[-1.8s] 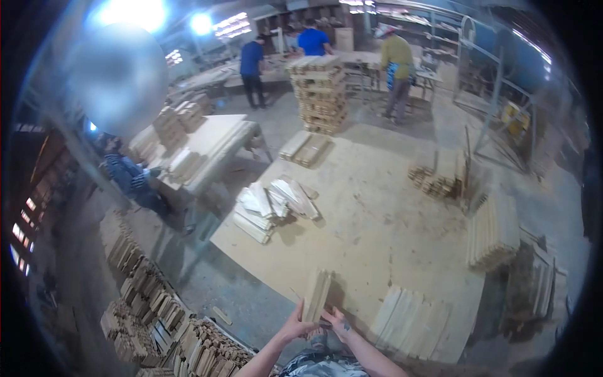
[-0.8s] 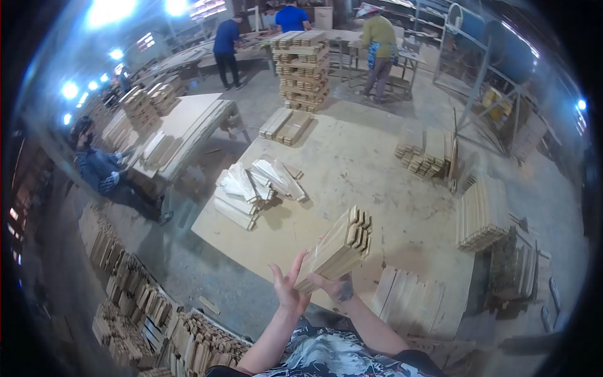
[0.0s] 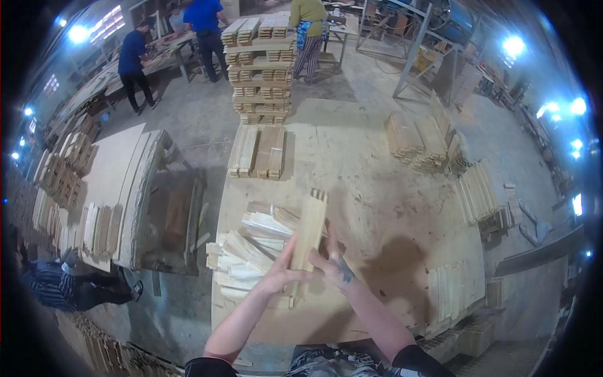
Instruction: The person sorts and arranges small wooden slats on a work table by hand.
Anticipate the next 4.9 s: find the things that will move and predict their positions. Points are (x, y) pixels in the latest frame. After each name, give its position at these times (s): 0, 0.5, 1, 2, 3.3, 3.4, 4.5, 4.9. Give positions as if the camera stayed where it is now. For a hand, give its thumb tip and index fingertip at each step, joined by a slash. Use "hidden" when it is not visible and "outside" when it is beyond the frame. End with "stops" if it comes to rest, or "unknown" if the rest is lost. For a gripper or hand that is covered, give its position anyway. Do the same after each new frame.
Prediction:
bundle of wooden slats: (308, 238) (269, 134) (274, 130) (274, 131) (264, 129) stops
batch of pale wooden slats: (452, 290) (452, 290) (452, 290) (452, 290) (452, 290) (452, 290) (427, 293) (396, 309)
left hand: (311, 279)/(302, 229) (249, 154)/(260, 123) (250, 143)/(265, 114) (256, 143)/(273, 114) (340, 226)/(343, 187) (367, 245)/(363, 209) (403, 302)/(394, 291) (379, 325)/(367, 313)
right hand: (304, 256)/(328, 221) (352, 260)/(363, 246) (351, 259)/(361, 244) (354, 261)/(362, 245) (413, 254)/(408, 255) (461, 245)/(452, 244) (454, 296)/(457, 282) (424, 324)/(428, 303)

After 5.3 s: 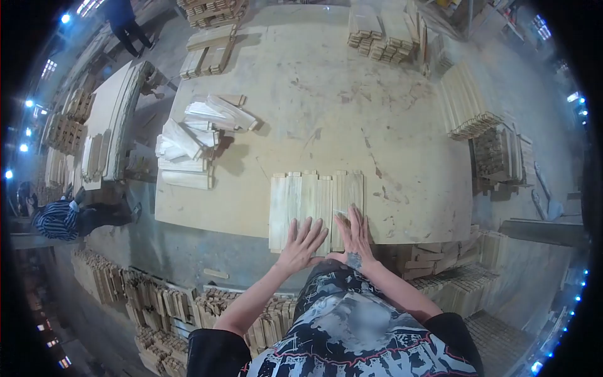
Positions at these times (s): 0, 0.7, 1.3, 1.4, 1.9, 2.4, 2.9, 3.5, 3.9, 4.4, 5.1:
small handful of wooden slats: hidden hidden hidden hidden hidden (488, 96) (492, 95) (434, 186) (400, 205) (397, 205) (377, 212)
left hand: (323, 260)/(325, 230) (301, 254)/(298, 222) (413, 169)/(403, 140) (448, 150)/(438, 122) (491, 121)/(477, 101) (451, 185)/(435, 166) (444, 187)/(429, 172) (449, 211)/(434, 193) (388, 219)/(371, 199) (415, 212)/(415, 191) (343, 216)/(330, 202)
right hand: (330, 258)/(338, 216) (340, 253)/(354, 214) (484, 147)/(487, 142) (500, 137)/(501, 133) (498, 115)/(499, 108) (496, 117)/(500, 104) (499, 110)/(492, 108) (425, 225)/(436, 209) (432, 225)/(425, 224) (440, 221)/(444, 217) (437, 223)/(447, 213)

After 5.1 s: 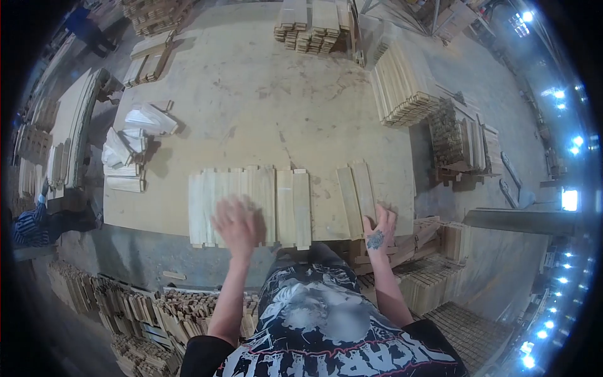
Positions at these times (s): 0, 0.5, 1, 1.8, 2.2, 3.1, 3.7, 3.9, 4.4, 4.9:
batch of pale wooden slats: (232, 205) (234, 206) (253, 212) (255, 211) (264, 211) (270, 212) (269, 213) (271, 212) (266, 209) (267, 216)
whitish wooden slat: hidden hidden (198, 202) (197, 217) (198, 210) (172, 208) stops
left hand: (251, 213)/(235, 199) (197, 213)/(188, 208) (209, 225)/(194, 215) (242, 244)/(230, 223) (192, 236)/(196, 239) (224, 239)/(228, 245) (237, 241)/(243, 246) (249, 243)/(252, 246) (252, 243)/(256, 247) (259, 254)/(254, 255)
right hand: (366, 218)/(377, 206) (344, 217)/(355, 205) (316, 238)/(326, 219) (292, 253)/(293, 229) (333, 242)/(340, 233) (311, 241)/(317, 236) (295, 245)/(296, 245) (290, 248)/(290, 248) (279, 250)/(284, 248) (275, 258)/(286, 251)

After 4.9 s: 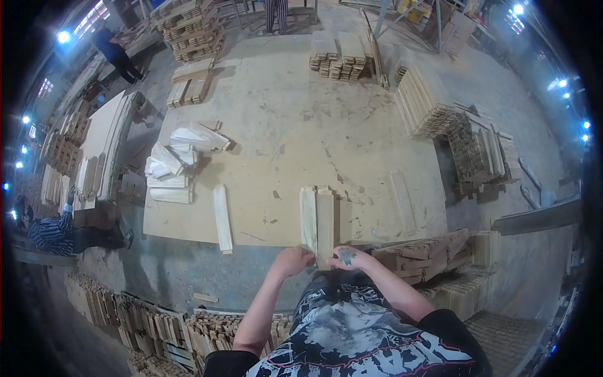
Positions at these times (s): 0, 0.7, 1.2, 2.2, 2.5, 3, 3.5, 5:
batch of pale wooden slats: (318, 224) (315, 216) (316, 244) (189, 212) (187, 188) (169, 142) (186, 86) hidden
left hand: (314, 257)/(306, 260) (333, 244)/(302, 219) (330, 275)/(299, 247) (152, 245)/(177, 225) (176, 229)/(166, 187) (152, 161)/(170, 130) (169, 98)/(181, 75) (209, 171)/(216, 146)
right hand: (325, 263)/(335, 258) (347, 255)/(345, 256) (325, 243)/(310, 244) (180, 234)/(185, 201) (173, 206)/(185, 184) (167, 152)/(209, 140) (233, 222)/(258, 214) (263, 270)/(283, 262)

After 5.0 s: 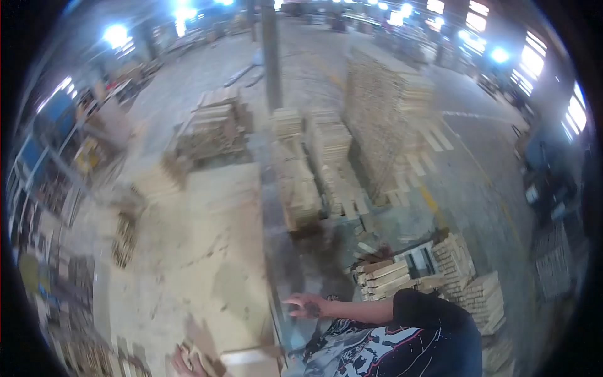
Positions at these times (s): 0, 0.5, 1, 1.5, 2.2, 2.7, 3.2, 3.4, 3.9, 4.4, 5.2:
bundle of wooden slats: hidden hidden hidden (144, 161) (145, 161) (148, 168) (184, 205) (204, 223) (219, 267) (221, 274) (225, 228)
tan wooden slat: hidden hidden hidden hidden hidden hidden hidden hidden (227, 301) (221, 312) (233, 331)
left hand: (196, 356)/(175, 347) (309, 252)/(299, 248) (233, 240)/(230, 238) (193, 275)/(195, 275) (153, 169)/(155, 183) (149, 177)/(156, 184) unknown
right hand: (292, 317)/(283, 301) (344, 294)/(343, 293) (310, 249)/(311, 248) (195, 170)/(194, 181) (175, 178)/(175, 173) (171, 191)/(169, 186) unknown

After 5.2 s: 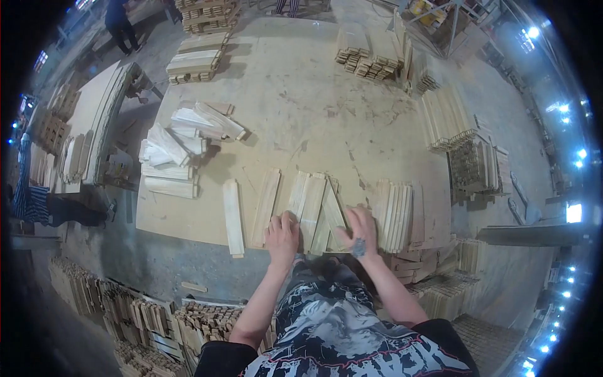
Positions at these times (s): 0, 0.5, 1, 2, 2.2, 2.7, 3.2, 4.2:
whitish wooden slat: (234, 218) (234, 218) (234, 218) (234, 218) (234, 218) (234, 218) (246, 201) (259, 208)
whitish wooden slat: (297, 203) (283, 206) (280, 211) stops
brownish wooden slat: (312, 209) (312, 209) (326, 208) (293, 207) (293, 213) (293, 213) (293, 213) hidden
greenish wooden slat: (324, 221) (324, 221) (324, 221) (310, 208) (309, 215) (309, 215) (309, 215) hidden
pale wooden slat: (338, 209) (358, 210) (361, 211) (343, 213) (331, 212) (325, 216) (325, 216) hidden
left hand: (296, 227)/(287, 214) (282, 229)/(269, 217) (318, 232)/(311, 215) (309, 228)/(305, 218) (262, 224)/(255, 216) (260, 221)/(249, 212) (250, 211)/(238, 204) (319, 227)/(318, 215)
right hand: (340, 229)/(352, 206) (353, 230)/(371, 211) (350, 230)/(371, 214) (335, 237)/(354, 217) (324, 237)/(343, 215) (336, 238)/(347, 216) (375, 238)/(388, 222) (357, 242)/(370, 222)

